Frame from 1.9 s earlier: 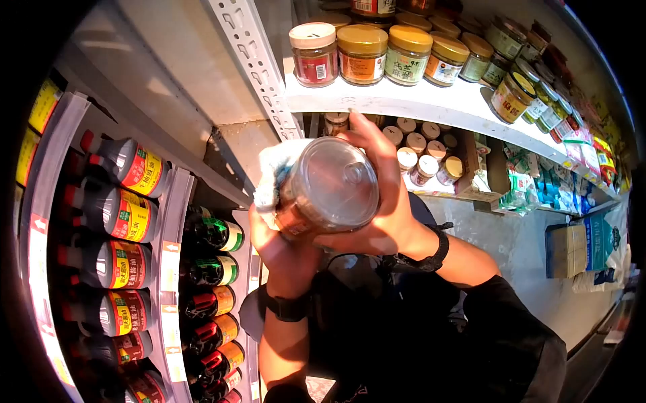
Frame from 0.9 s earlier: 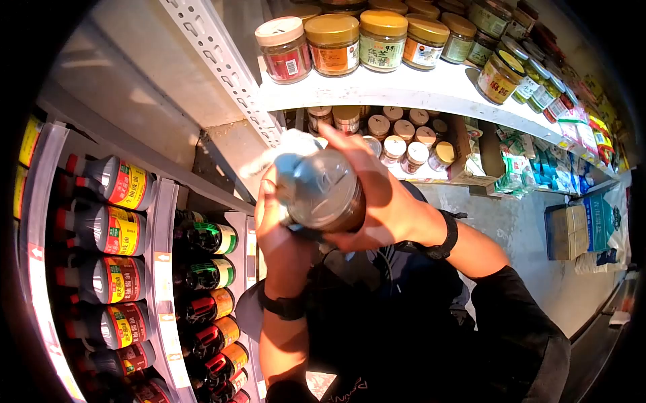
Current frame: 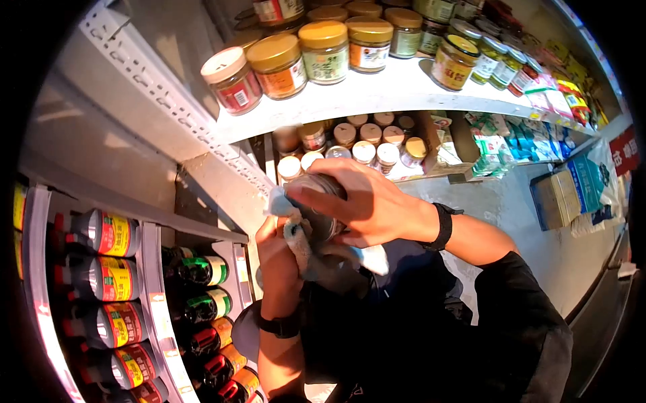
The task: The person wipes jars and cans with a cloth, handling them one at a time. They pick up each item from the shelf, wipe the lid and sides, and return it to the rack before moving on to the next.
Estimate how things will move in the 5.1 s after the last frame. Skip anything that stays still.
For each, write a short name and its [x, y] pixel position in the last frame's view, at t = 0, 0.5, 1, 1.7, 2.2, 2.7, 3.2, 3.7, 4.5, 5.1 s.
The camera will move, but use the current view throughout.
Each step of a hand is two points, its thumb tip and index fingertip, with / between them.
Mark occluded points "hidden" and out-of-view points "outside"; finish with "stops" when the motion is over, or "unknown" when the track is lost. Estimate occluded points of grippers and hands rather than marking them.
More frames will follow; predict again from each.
blue and white striped cloth: [308, 247] [321, 236] [317, 240] [320, 239] [317, 236] [318, 234] [321, 235] [320, 236] [334, 226] [312, 259]
clear can with silver pull-tab lid: [318, 207] [422, 76] [413, 48] [407, 51] [407, 54] [408, 56] stops
sesame paste jar with yellow and black lid: [454, 62] [454, 62] [454, 62] [454, 62] [454, 62] [454, 62] [451, 66] [452, 66] [458, 78] [328, 213]
left hand: [296, 214]/[302, 209] [303, 209]/[316, 208] [296, 212]/[310, 213] [300, 213]/[314, 209] [301, 217]/[312, 207] [303, 214]/[314, 204] [306, 214]/[316, 205] [304, 215]/[315, 207] [311, 205]/[325, 200] [279, 210]/[313, 189]
right hand: [338, 232]/[295, 186] [418, 104]/[435, 32] [418, 65]/[413, 16] [413, 60]/[402, 17] [416, 60]/[408, 16] [419, 60]/[412, 18] [454, 64]/[441, 23] [463, 60]/[433, 19] [470, 105]/[453, 24] [347, 240]/[303, 172]

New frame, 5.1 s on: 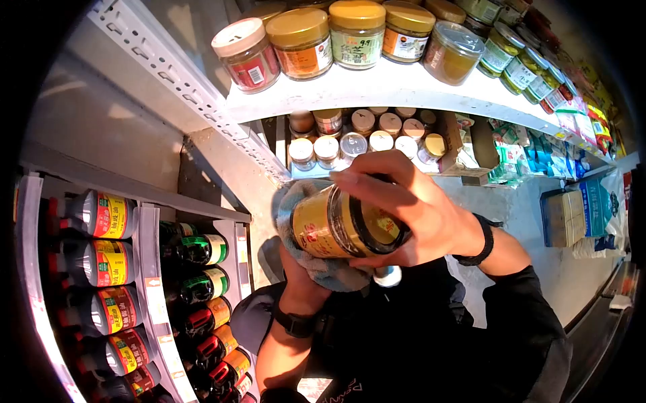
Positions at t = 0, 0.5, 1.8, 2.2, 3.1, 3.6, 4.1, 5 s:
blue and white striped cloth: [321, 264] [325, 263] [284, 215] [322, 223] [353, 254] [367, 228] [373, 237] [371, 243]
sesame paste jar with yellow and black lid: [346, 222] [326, 193] [341, 204] [349, 202] [367, 198] [531, 100] [523, 65] [505, 70]
left hand: [289, 208]/[329, 187] [275, 210]/[304, 186] [282, 212]/[281, 193] [325, 247]/[328, 231] [326, 210]/[326, 188] [349, 196]/[355, 194] [356, 210]/[361, 200] [353, 207]/[360, 199]
right hand: [364, 254]/[327, 181] [317, 243]/[336, 97] [339, 257]/[316, 133] [337, 235]/[313, 142] [357, 227]/[362, 121] [510, 123]/[538, 46] [507, 65]/[538, 44] [494, 63]/[521, 48]

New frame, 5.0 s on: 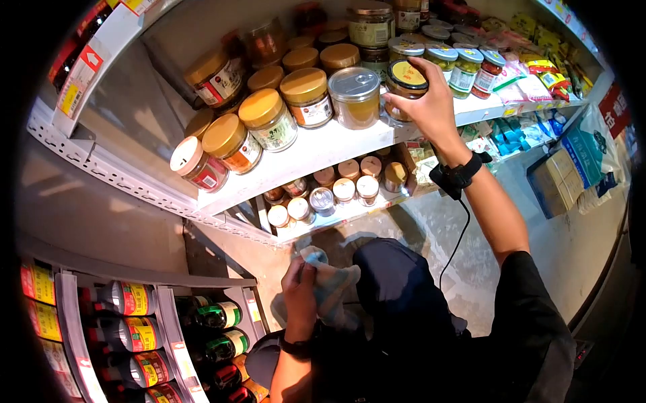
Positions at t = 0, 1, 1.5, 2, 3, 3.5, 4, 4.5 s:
blue and white striped cloth: [333, 287] [341, 278] [338, 275] [341, 278] [336, 283] [334, 280] [277, 245] [275, 313]
green pickled pepper jar with white lid: [406, 49] [406, 49] [406, 49] [405, 50] [405, 39] [415, 15] [316, 235] [291, 289]
left hand: [309, 262]/[315, 254] [315, 244]/[322, 237] [313, 246]/[318, 238] [315, 247]/[323, 242] [310, 252]/[317, 248] [307, 248]/[313, 244] [249, 250]/[261, 230] [291, 276]/[293, 256]
right hand: [388, 91]/[411, 59] [404, 99]/[428, 66] [439, 63]/[418, 40] [423, 60]/[390, 34] [422, 44]/[389, 12] [430, 32]/outside [333, 251]/[302, 210] [299, 308]/[263, 263]

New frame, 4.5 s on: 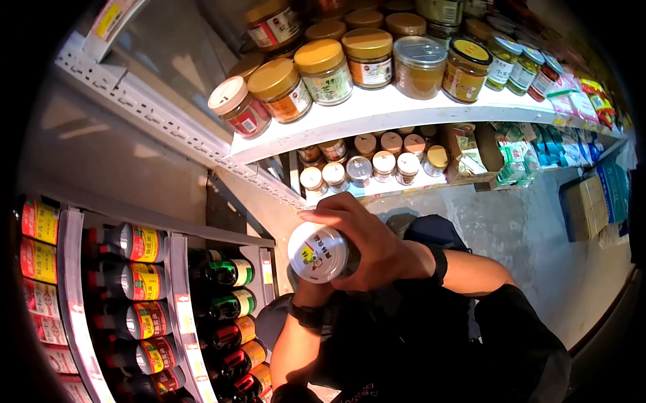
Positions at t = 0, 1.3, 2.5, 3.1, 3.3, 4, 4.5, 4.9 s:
blue and white striped cloth: [298, 277] hidden [488, 136] [494, 155] [505, 167] [490, 172] [493, 166] [491, 164]
green pickled pepper jar with white lid: [321, 253] [405, 190] hidden [541, 70] [527, 40] [483, 17] [477, 26] [472, 32]
left hand: [324, 238]/[328, 217] [396, 192]/[397, 179] [500, 183]/[516, 168] [481, 139]/[486, 143] [498, 154]/[501, 153] [487, 163]/[490, 158] [488, 153]/[491, 153] [484, 153]/[487, 152]
right hand: [330, 275]/[304, 215] [390, 212]/[412, 146] [489, 181]/[490, 138] [524, 90]/[531, 31] [508, 55]/[516, 3] [486, 28]/outside [493, 36]/outside [496, 49]/[467, 9]

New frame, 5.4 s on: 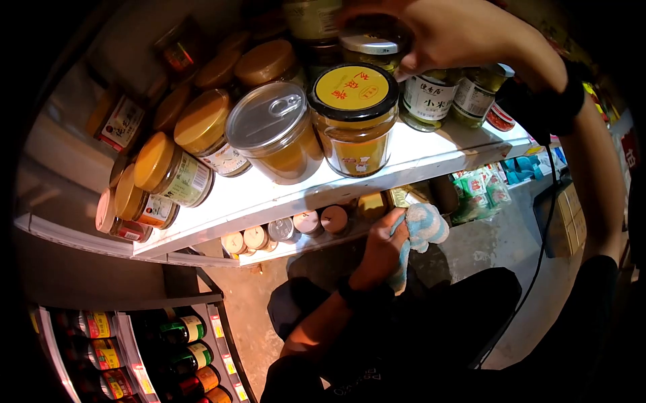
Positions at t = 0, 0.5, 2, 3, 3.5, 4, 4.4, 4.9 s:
blue and white striped cloth: [422, 232] [418, 228] hidden [442, 231] [443, 270] [440, 257] stops
green pickled pepper jar with white lid: [373, 45] [384, 60] stops
green pickled pepper jar with white lid: [429, 96] [430, 80] [435, 245] [449, 234] [448, 236] [531, 153] [458, 94] [436, 89]
left hand: [410, 219]/[416, 212] [400, 210]/[406, 199] [426, 226]/[435, 223] [440, 239]/[442, 219] [421, 219]/[441, 218] [431, 217]/[446, 232] [431, 218]/[441, 238] [431, 218]/[439, 238]
right hand: [411, 78]/[363, 34] [448, 86]/[423, 20] [430, 274]/[421, 216] [448, 253]/[449, 212] [452, 258]/[449, 211] [501, 212]/[522, 118] [435, 126]/[459, 49] [412, 105]/[424, 34]

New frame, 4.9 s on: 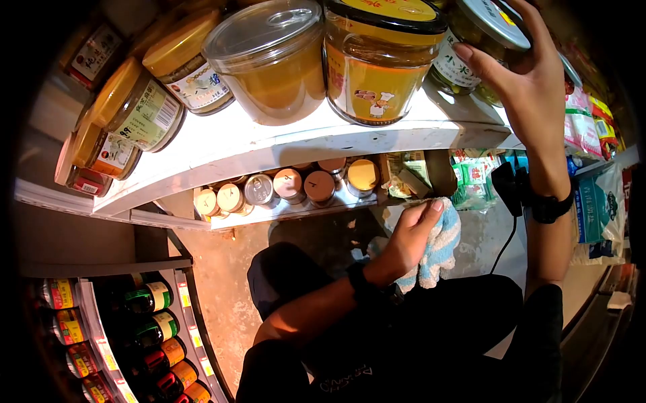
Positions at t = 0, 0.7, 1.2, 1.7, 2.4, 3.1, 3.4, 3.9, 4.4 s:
blue and white striped cloth: [437, 245] [438, 241] [435, 240] [439, 241] [439, 244] [436, 241] [430, 238] [434, 245] [443, 287]
green pickled pepper jar with white lid: [476, 48] [468, 52] [458, 48] stops
green pickled pepper jar with white lid: [492, 93] [492, 93] [492, 93] [492, 93] [519, 63] [547, 81] [552, 180] [458, 241] [448, 240]
left hand: [437, 197]/[441, 221] [438, 196]/[436, 220] [434, 196]/[444, 213] [435, 198]/[448, 210] [439, 198]/[448, 216] [431, 190]/[444, 205] [420, 190]/[442, 199] [435, 194]/[454, 202] [444, 207]/[459, 213]
right hand: [457, 47]/outside [479, 49]/outside [483, 43]/outside [524, 65]/[532, 21] [532, 76]/[527, 11] [558, 119]/[578, 52] [552, 227]/[596, 155] [467, 253]/[471, 209] [447, 265]/[458, 194]

